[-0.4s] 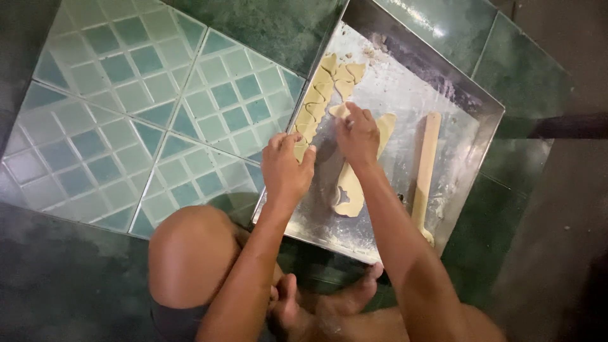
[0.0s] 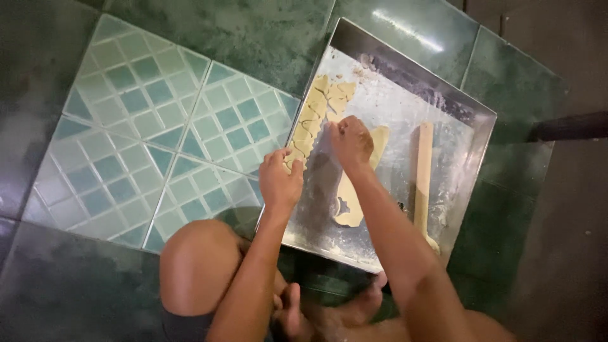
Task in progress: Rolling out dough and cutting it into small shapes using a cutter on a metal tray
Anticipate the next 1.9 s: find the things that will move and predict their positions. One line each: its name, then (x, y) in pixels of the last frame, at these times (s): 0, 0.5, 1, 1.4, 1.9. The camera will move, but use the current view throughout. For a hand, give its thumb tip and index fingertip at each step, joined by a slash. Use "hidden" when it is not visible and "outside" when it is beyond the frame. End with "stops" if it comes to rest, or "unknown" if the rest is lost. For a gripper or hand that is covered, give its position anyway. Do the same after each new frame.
small cut dough piece: (334, 118) (331, 126) (332, 132) stops
right hand: (333, 126)/(342, 130) (334, 139)/(340, 139) (342, 138)/(341, 136) (330, 142)/(337, 133) (342, 118)/(347, 117)

